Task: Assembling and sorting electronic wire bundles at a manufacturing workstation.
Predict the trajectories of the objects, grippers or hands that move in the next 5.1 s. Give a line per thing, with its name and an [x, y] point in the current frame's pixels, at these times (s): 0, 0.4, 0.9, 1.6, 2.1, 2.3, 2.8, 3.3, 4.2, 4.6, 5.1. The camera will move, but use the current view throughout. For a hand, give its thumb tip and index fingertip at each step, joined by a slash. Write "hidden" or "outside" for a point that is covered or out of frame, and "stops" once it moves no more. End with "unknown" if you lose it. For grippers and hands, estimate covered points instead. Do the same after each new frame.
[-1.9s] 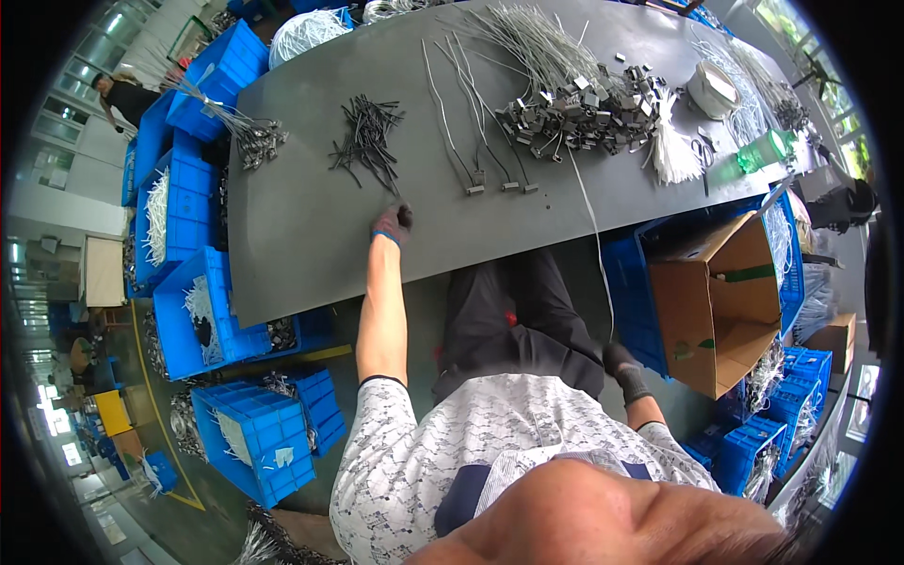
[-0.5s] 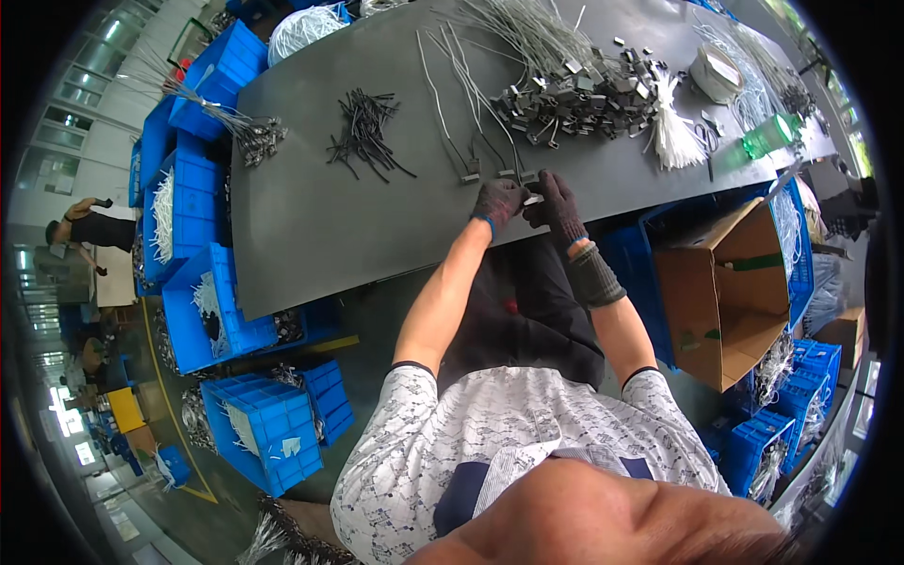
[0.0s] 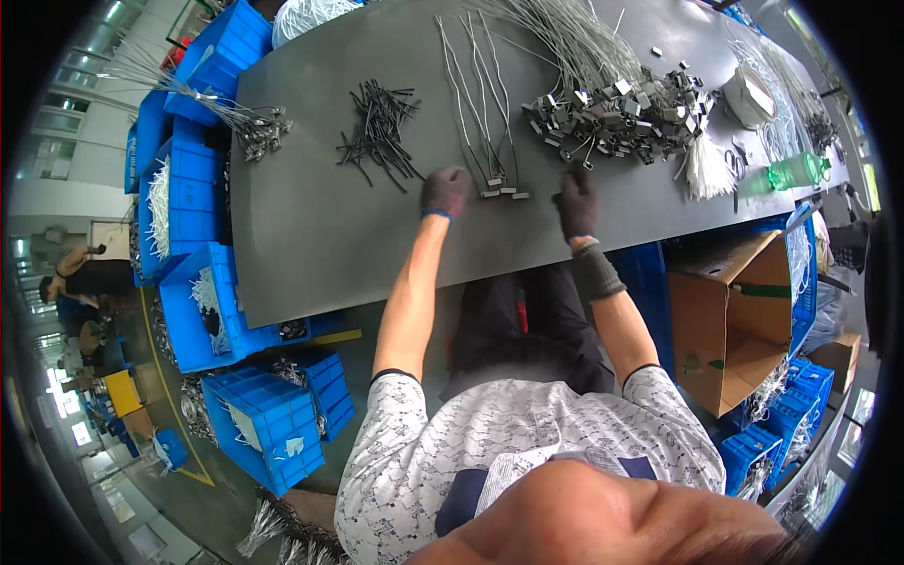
white wire with metal end block: hidden hidden [613, 249] [585, 263] [555, 119] [506, 116] [514, 101] [514, 101] hidden hidden hidden
white wire with metal end block: hidden hidden hidden hidden hidden hidden hidden [615, 235] [587, 258] [542, 125] [528, 91]
short black sleeve tube: hidden hidden [421, 183] [496, 131] [578, 206] [529, 166] hidden hidden hidden hidden hidden
short black sleeve tube: hidden hidden hidden hidden hidden [408, 196] [417, 175] [431, 197] [522, 141] [570, 198] hidden
left hand: [466, 171]/[466, 173] [429, 173]/[419, 180] [431, 191]/[434, 194] [532, 145]/[537, 149] [584, 232]/[581, 234] [540, 191]/[540, 200] [432, 192]/[421, 193] [446, 199]/[447, 202] [537, 155]/[537, 160] [569, 221]/[569, 225] [509, 161]/[510, 165]
right hand: [563, 176]/[569, 168] [585, 162]/[594, 166] [619, 348]/[621, 342] [616, 357]/[614, 353] [599, 233]/[602, 218] [573, 187]/[566, 183] [571, 164]/[569, 151] [617, 326]/[617, 324] [612, 338]/[611, 334] [585, 212]/[587, 203] [551, 134]/[566, 111]

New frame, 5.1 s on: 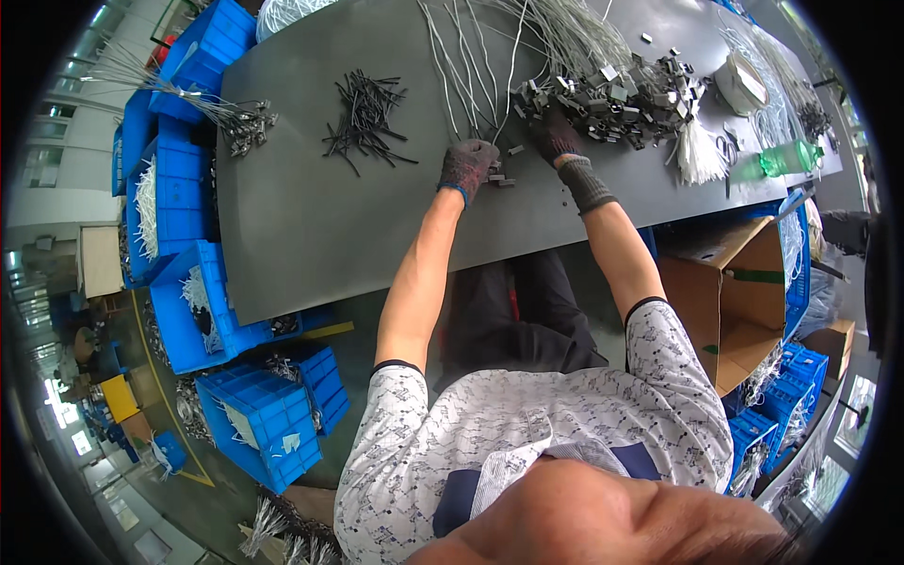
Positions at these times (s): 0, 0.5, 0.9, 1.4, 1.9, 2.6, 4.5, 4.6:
white wire with metal end block: hidden hidden hidden [564, 161] [577, 223] [562, 199] hidden hidden
short black sleeve tube: hidden hidden hidden [380, 171] [483, 162] [529, 152] hidden hidden
left hand: [493, 148]/[494, 152] [429, 151]/[425, 157] [406, 153]/[400, 161] [407, 178]/[408, 184] [502, 166]/[500, 165] [552, 181]/[554, 186] [425, 178]/[427, 182] [438, 174]/[440, 178]
right hand: [534, 120]/[550, 97] [534, 118]/[539, 117] [543, 138]/[559, 134] [565, 220]/[562, 216] [602, 343]/[602, 338] [591, 291]/[590, 283] [618, 315]/[620, 307] [623, 329]/[623, 322]

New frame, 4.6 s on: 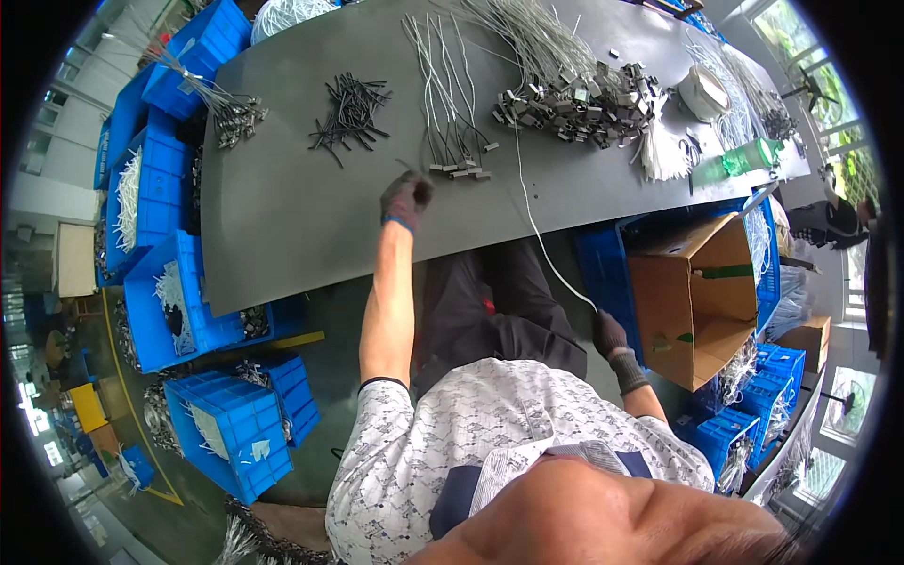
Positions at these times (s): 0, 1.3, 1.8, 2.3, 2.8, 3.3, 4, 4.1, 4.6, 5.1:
white wire with metal end block: [534, 226] [545, 235] [462, 112] [436, 96] hidden hidden hidden hidden hidden hidden
white wire with metal end block: hidden hidden hidden hidden hidden [581, 190] [570, 242] [573, 239] [528, 214] [506, 134]
short black sleeve tube: [407, 165] [494, 135] [513, 177] hidden hidden hidden hidden hidden hidden hidden
short black sleeve tube: hidden hidden hidden hidden hidden hidden [343, 154] [373, 164] [407, 116] [529, 169]
left hand: [414, 172]/[416, 176] [508, 154]/[510, 160] [540, 208]/[540, 209] [468, 162]/[470, 170] [379, 127]/[368, 135] [367, 158]/[360, 156] [363, 162]/[366, 165] [386, 165]/[387, 167] [442, 121]/[446, 122] [545, 193]/[544, 193]
right hand: [596, 320]/[596, 314] [590, 302]/[591, 301] [551, 182]/[532, 194] [570, 138]/[567, 136] [570, 151]/[562, 152] [577, 268]/[571, 274] [578, 364]/[577, 359] [582, 359]/[581, 356] [578, 307]/[575, 304] [580, 245]/[570, 251]

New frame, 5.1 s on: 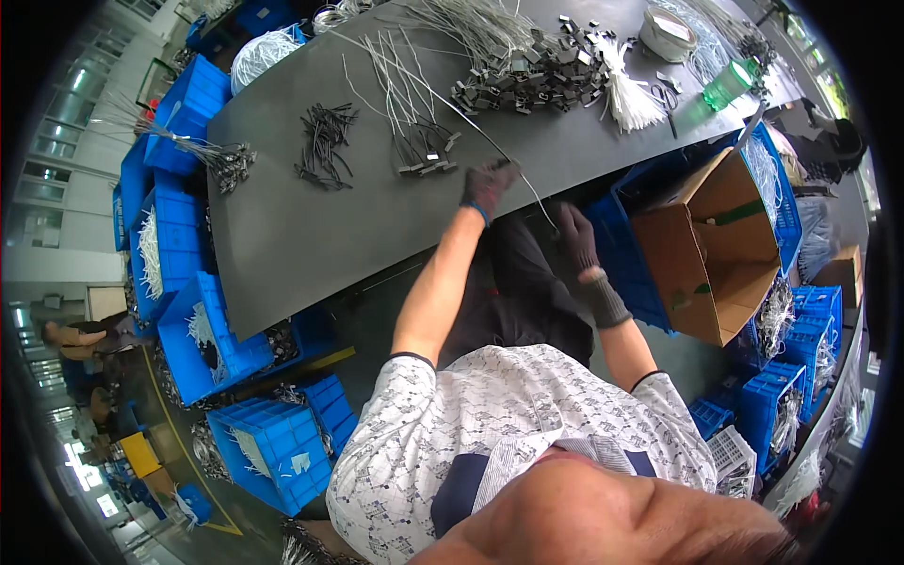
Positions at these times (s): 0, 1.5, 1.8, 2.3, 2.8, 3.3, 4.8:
white wire with metal end block: hidden [532, 87] [543, 109] [566, 139] [564, 203] [539, 210] [412, 99]
short black sleeve tube: hidden hidden [391, 170] [536, 142] [468, 132] [514, 180] hidden
left hand: [516, 166]/[517, 167] [363, 180]/[361, 180] [405, 174]/[407, 178] [562, 188]/[560, 180] [500, 139]/[503, 135] [526, 174]/[527, 176] [436, 142]/[439, 149]
right hand: [561, 211]/[554, 219] [545, 128]/[542, 122] [551, 144]/[555, 148] [566, 210]/[585, 192] [610, 344]/[609, 343] [596, 321]/[593, 316] [550, 138]/[572, 123]

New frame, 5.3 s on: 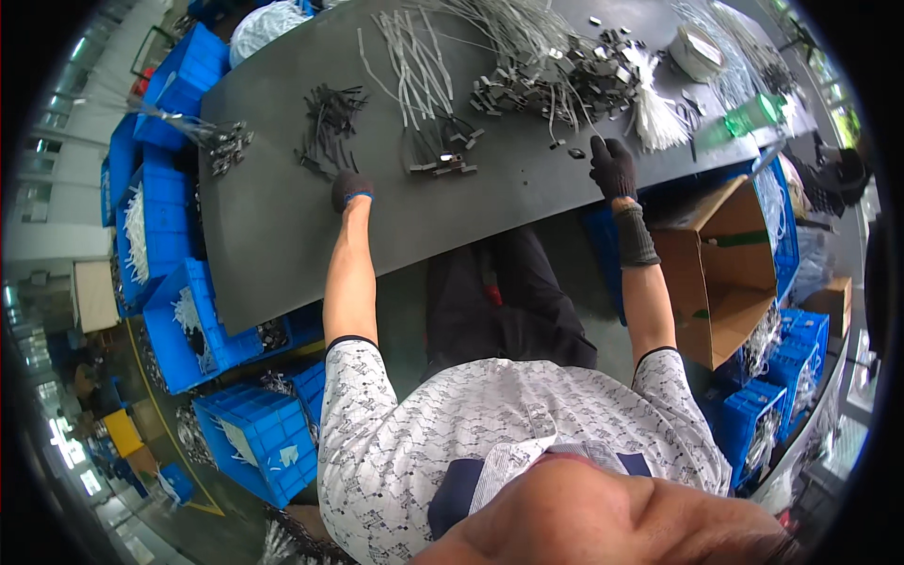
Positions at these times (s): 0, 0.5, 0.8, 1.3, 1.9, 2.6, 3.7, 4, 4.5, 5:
white wire with metal end block: [583, 113] [605, 241] [615, 241] [545, 222] [542, 218] [445, 92] hidden hidden hidden hidden
white wire with metal end block: hidden hidden hidden hidden hidden hidden [602, 238] [597, 237] [544, 228] [479, 96]
short black sleeve tube: hidden [391, 163] [401, 145] [430, 101] [466, 110] hidden hidden hidden hidden hidden
short black sleeve tube: hidden hidden hidden hidden hidden hidden [405, 149] [490, 150] [435, 116] [520, 165]
left hand: [363, 176]/[355, 181] [397, 166]/[399, 167] [495, 147]/[494, 146] [462, 110]/[463, 113] [493, 129]/[497, 135] [462, 141]/[469, 149] [406, 158]/[404, 160] [497, 154]/[496, 155] [471, 126]/[473, 127] [536, 190]/[537, 193]
right hand: [592, 146]/[593, 154] [606, 364]/[607, 358] [598, 338]/[598, 339] [596, 314]/[597, 315] [597, 307]/[595, 303] [530, 140]/[532, 135] [607, 355]/[608, 354] [603, 367]/[602, 363] [600, 328]/[598, 324] [543, 195]/[548, 172]

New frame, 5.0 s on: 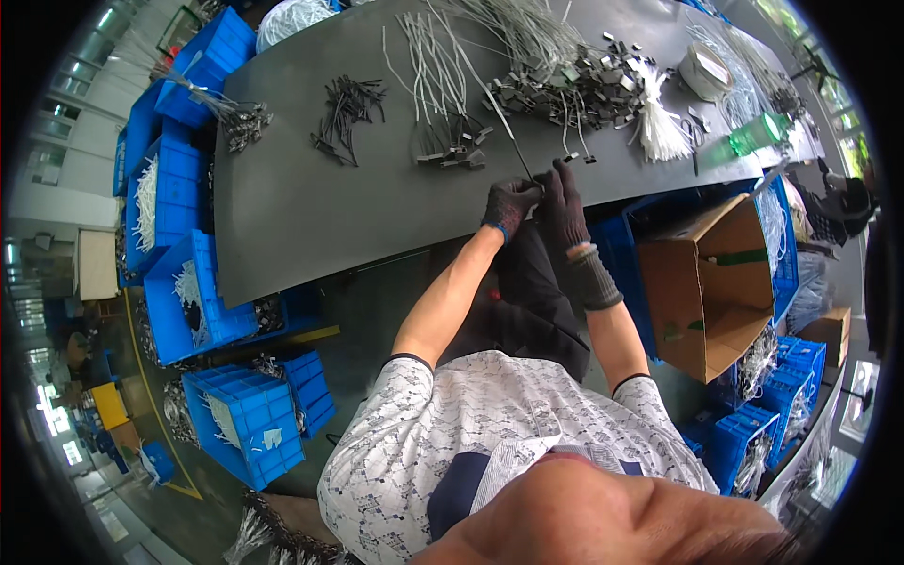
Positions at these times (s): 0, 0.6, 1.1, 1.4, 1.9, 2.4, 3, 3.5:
white wire with metal end block: [579, 127] [575, 118] [596, 193] [612, 252] [544, 217] [488, 80] hidden hidden
white wire with metal end block: [564, 126] [564, 126] [564, 126] [564, 126] [564, 126] [564, 126] [562, 128] [585, 171]
short black sleeve tube: hidden hidden hidden [411, 153] [429, 90] [526, 154] hidden hidden
left hand: [537, 186]/[538, 190] [362, 164]/[350, 165] [364, 175]/[362, 180] [418, 158]/[418, 161] [467, 103]/[471, 104] [532, 178]/[532, 182] [360, 162]/[353, 170] [352, 183]/[349, 189]
right hand: [543, 189]/[549, 169] [574, 158]/[587, 147] [595, 286]/[595, 284] [596, 373]/[593, 368] [589, 320]/[585, 316] [548, 210]/[554, 191] [557, 160]/[582, 146] [573, 269]/[571, 262]

